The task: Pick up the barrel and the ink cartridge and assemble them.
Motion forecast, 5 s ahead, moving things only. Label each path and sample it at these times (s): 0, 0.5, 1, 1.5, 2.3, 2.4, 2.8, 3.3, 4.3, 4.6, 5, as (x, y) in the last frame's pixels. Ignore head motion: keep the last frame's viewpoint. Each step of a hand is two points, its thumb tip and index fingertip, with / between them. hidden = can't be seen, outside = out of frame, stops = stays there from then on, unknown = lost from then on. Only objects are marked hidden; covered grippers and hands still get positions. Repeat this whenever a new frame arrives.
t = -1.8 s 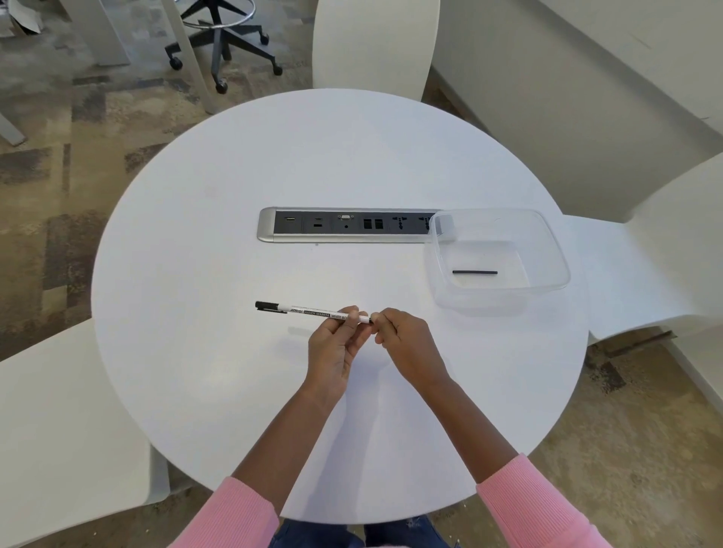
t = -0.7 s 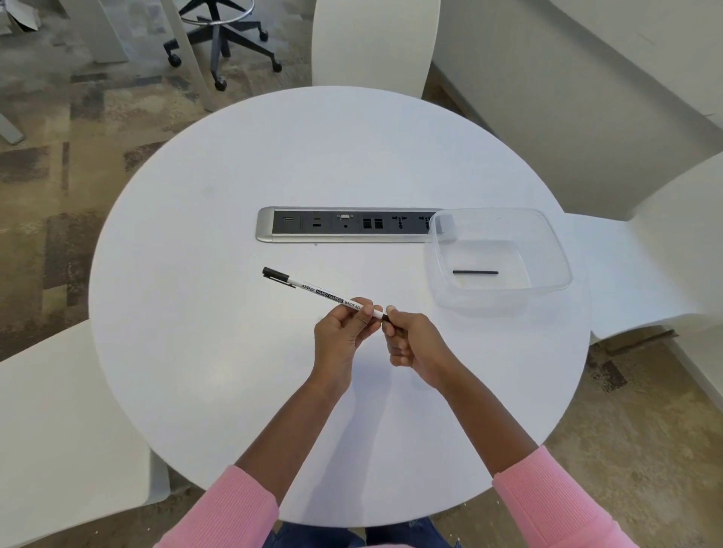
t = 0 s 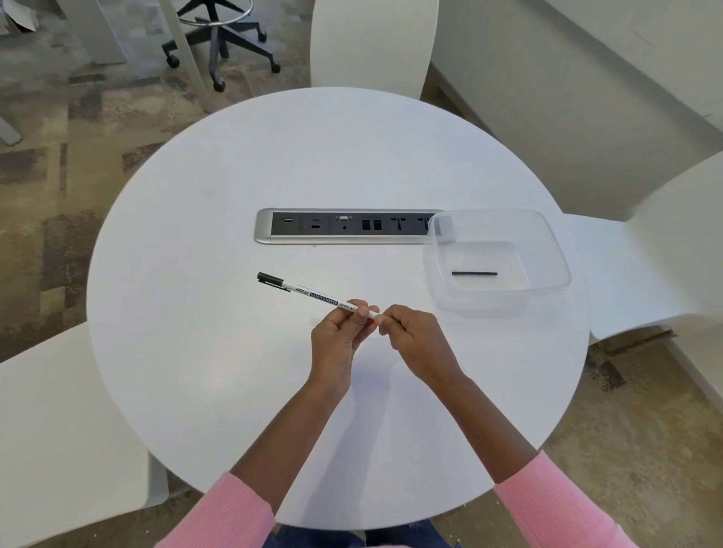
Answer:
white marker with black cap: (323, 298) (325, 298) (320, 310) (315, 313) (320, 307) (320, 307) (324, 308) (322, 312) (321, 298) (323, 300) (329, 293)
right hand: (379, 313)/(383, 336) (385, 305)/(390, 333) (392, 312)/(383, 302) (385, 317)/(374, 315) (392, 305)/(389, 306) (393, 302)/(388, 307) (392, 312)/(390, 327) (382, 319)/(377, 338) (382, 301)/(375, 327) (386, 306)/(383, 308) (389, 312)/(392, 335)

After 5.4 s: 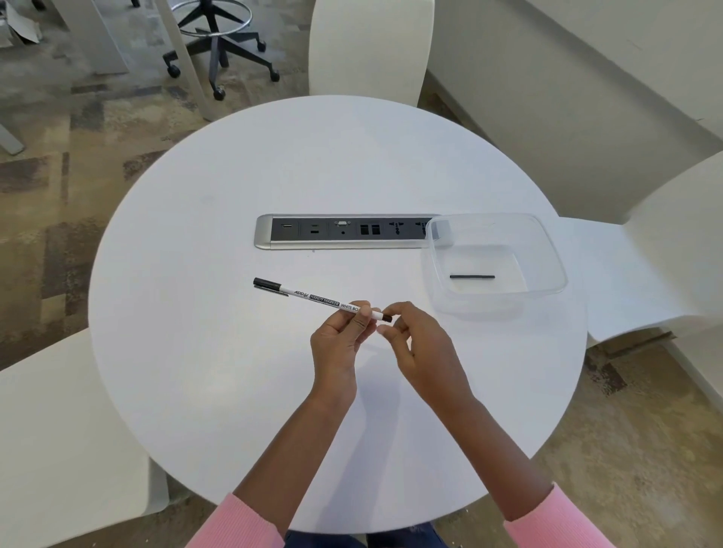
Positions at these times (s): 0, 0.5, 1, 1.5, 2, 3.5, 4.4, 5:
white marker with black cap: (323, 301) (329, 305) (326, 300) (326, 304) (327, 303) (323, 320) (321, 329) (323, 327)
right hand: (382, 323)/(381, 320) (387, 327)/(388, 341) (382, 326)/(379, 335) (384, 328)/(385, 341) (384, 332)/(384, 321) (392, 317)/(386, 312) (386, 316)/(375, 317) (385, 319)/(375, 320)

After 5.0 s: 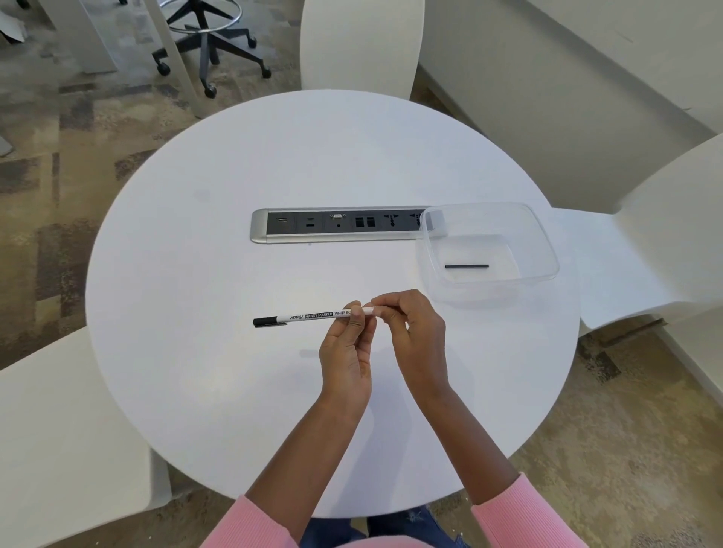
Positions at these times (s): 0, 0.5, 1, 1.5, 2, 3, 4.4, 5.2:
left hand: (359, 307)/(364, 304) (362, 306)/(365, 302) (363, 309)/(366, 305) (366, 312)/(370, 309) (365, 313)/(370, 309) (367, 315)/(370, 310) (368, 319)/(374, 317) (364, 313)/(375, 314)
right hand: (381, 306)/(371, 307) (377, 302)/(373, 304) (385, 309)/(370, 311) (384, 305)/(377, 328) (388, 312)/(379, 310) (390, 318)/(377, 319) (386, 322)/(380, 333) (384, 328)/(379, 323)

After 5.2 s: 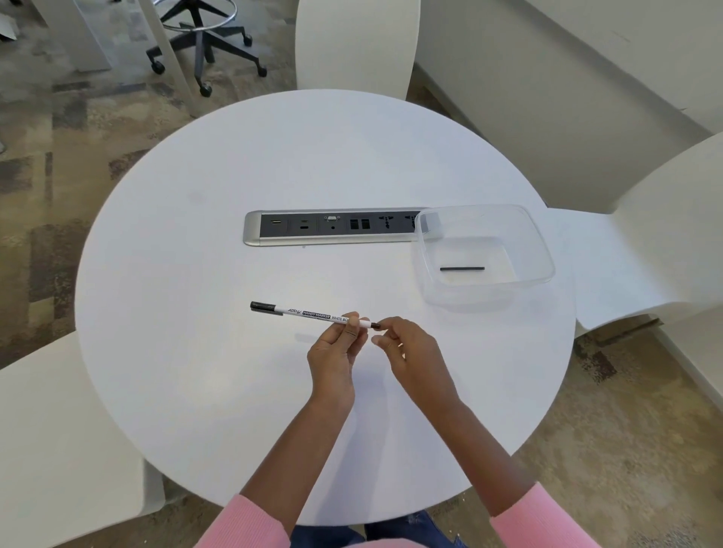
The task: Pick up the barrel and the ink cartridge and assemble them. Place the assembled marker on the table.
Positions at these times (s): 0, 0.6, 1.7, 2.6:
white marker with black cap: (317, 316) (325, 310) (358, 310) (349, 320)
left hand: (357, 318)/(368, 320) (365, 322)/(373, 323) (371, 347)/(383, 348) (326, 337)/(302, 304)
right hand: (377, 334)/(373, 328) (382, 332)/(382, 350) (360, 315)/(358, 311) (350, 324)/(353, 317)

